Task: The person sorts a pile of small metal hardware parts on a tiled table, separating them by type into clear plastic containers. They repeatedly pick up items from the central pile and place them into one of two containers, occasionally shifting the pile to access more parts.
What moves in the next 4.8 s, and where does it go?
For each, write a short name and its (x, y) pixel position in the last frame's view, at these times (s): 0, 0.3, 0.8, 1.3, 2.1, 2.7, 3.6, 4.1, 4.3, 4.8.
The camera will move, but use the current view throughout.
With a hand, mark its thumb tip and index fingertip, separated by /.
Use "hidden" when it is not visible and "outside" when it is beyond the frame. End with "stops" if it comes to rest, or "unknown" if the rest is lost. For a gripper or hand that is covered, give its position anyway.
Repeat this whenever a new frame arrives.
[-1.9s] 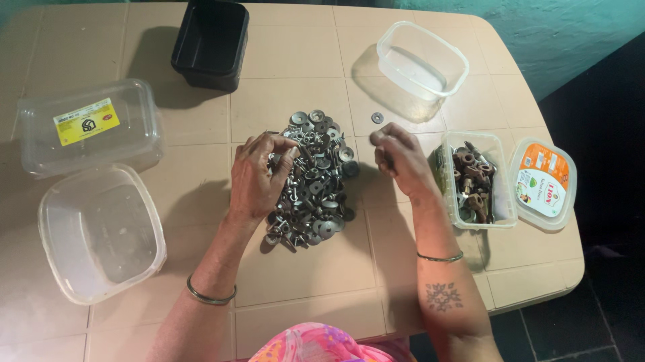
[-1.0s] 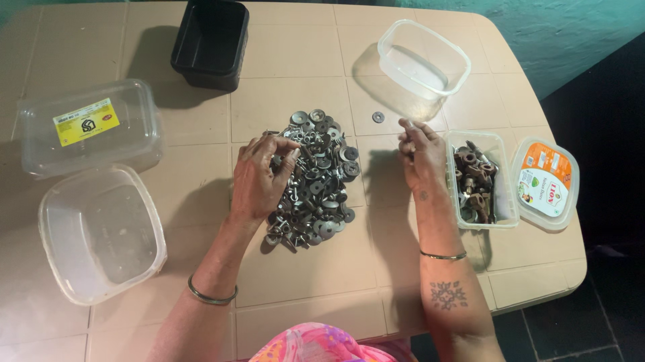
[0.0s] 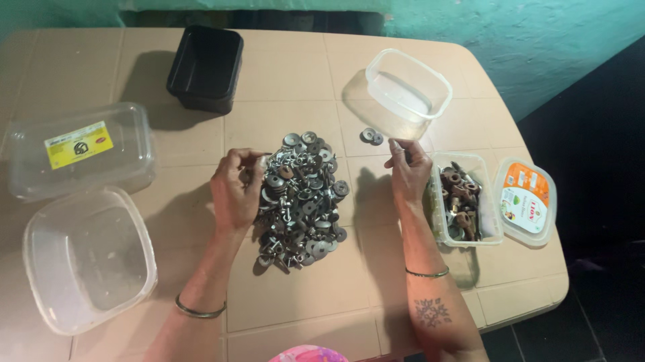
clear oblong plastic tub: (408, 88) (408, 88) (408, 88) (408, 88) (408, 88) (408, 88) (408, 88) (371, 85) (342, 86) (343, 86)
clear tub of rusty hardware: (465, 199) (465, 199) (465, 199) (465, 199) (465, 199) (460, 187) (469, 156) stops
domed silver washers: (369, 134) (369, 134) (389, 129) (406, 136) hidden hidden hidden hidden hidden (394, 118)
left hand: (262, 158)/(258, 157) (252, 153)/(251, 152) (252, 152)/(251, 154) (253, 150)/(253, 153) (256, 147)/(257, 149) (254, 149)/(255, 151) (259, 153)/(257, 156) stops
right hand: (391, 142)/(389, 143) (381, 140)/(388, 132) (394, 124)/(390, 125) (415, 124)/(408, 128) (393, 185)/(392, 195) (443, 228)/(451, 219) (414, 144)/(433, 123) (387, 112)/(389, 105) (371, 115)/(376, 100) (392, 96)/(391, 99)

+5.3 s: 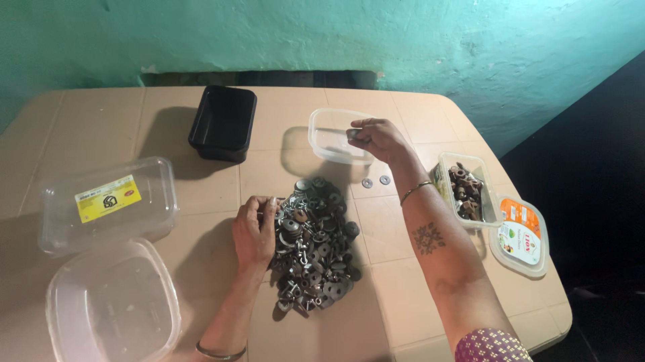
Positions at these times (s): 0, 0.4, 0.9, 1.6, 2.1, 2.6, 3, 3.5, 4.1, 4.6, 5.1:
clear oblong plastic tub: (343, 136) (343, 136) (343, 136) (343, 136) (343, 136) (343, 136) (343, 136) (357, 152) (440, 244) (423, 229) (423, 229)
domed silver washers: (354, 134) (336, 150) (336, 150) (336, 150) (336, 150) (336, 150) (336, 150) (369, 186) (416, 239) (402, 219) (402, 219)
right hand: (359, 132)/(352, 125) (362, 119)/(355, 123) (356, 112)/(353, 112) (347, 215)/(335, 192) (358, 197)/(356, 190) (351, 200)/(328, 175) (371, 178)/(376, 153) (368, 179)/(369, 174) (430, 279)/(435, 278) (363, 219)/(357, 213) (344, 198)/(329, 183)

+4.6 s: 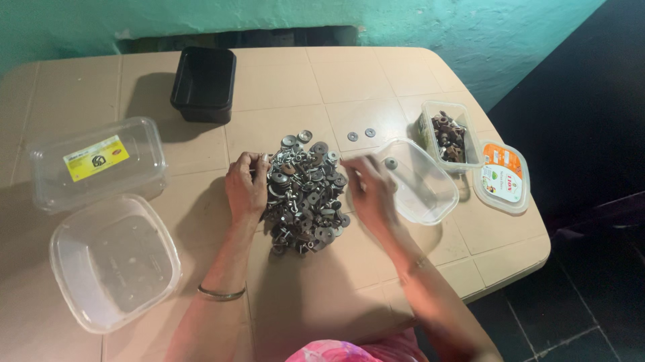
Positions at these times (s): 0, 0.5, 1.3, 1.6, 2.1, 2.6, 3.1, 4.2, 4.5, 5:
large dark brown washer: hidden hidden (409, 155) (407, 162) (411, 173) (408, 160) (384, 140) (413, 181) (412, 186) (409, 194)
right hand: (351, 170)/(344, 165) (333, 154)/(316, 140) (409, 145)/(408, 147) (409, 154)/(405, 157) (406, 162)/(407, 166) (418, 160)/(413, 152) (391, 141)/(390, 132) (405, 175)/(406, 176) (403, 188)/(403, 176) (401, 178)/(392, 165)

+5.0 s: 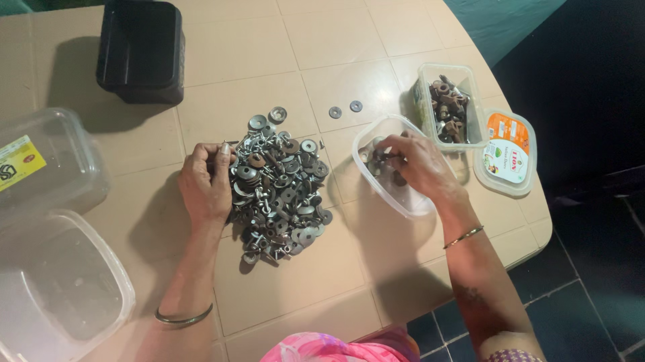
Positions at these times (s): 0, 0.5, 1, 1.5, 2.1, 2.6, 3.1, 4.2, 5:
small flat grey washer: (336, 113) (336, 113) (336, 113) (335, 118) (337, 126) (337, 131) (372, 116) hidden hidden
left hand: (226, 146)/(226, 153) (227, 145)/(227, 154) (227, 146)/(227, 154) (231, 149)/(230, 155) (230, 147)/(230, 154) (251, 157)/(244, 152) (243, 155)/(235, 150) (269, 168)/(267, 160) (248, 170)/(241, 167)
right hand: (392, 162)/(381, 147) (399, 169)/(390, 156) (361, 103)/(357, 97) (343, 109)/(340, 102) (332, 120)/(334, 112) (338, 123)/(339, 122) (369, 107)/(371, 106) (318, 170)/(316, 159) (296, 180)/(313, 183)

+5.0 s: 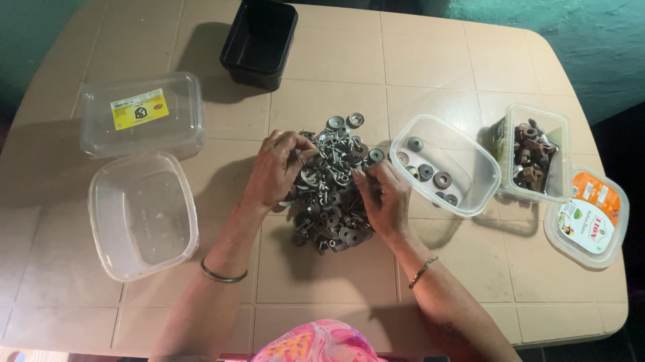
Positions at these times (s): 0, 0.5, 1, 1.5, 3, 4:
left hand: (315, 153)/(310, 150) (318, 155)/(312, 151) (336, 165)/(333, 159) (328, 158)/(327, 152) (325, 168)/(320, 154) (299, 156)/(293, 143)
right hand: (354, 172)/(369, 179) (361, 172)/(365, 179) (345, 178)/(350, 169) (398, 158)/(401, 148) (417, 156)/(413, 140) (393, 157)/(396, 144)

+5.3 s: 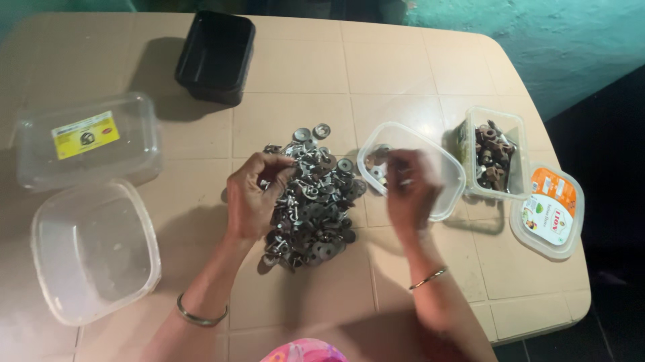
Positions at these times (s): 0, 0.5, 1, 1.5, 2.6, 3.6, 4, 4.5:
left hand: (292, 170)/(290, 161) (300, 186)/(301, 172) (275, 188)/(267, 179) (285, 173)/(283, 165) (279, 171)/(271, 160) (299, 193)/(296, 182) (293, 180)/(288, 174) (302, 192)/(304, 180)
right hand: (391, 158)/(391, 153) (325, 187)/(326, 178) (356, 173)/(357, 162) (358, 171)/(360, 166) (344, 179)/(344, 171) (312, 204)/(312, 183) (344, 179)/(345, 172) (319, 192)/(319, 180)

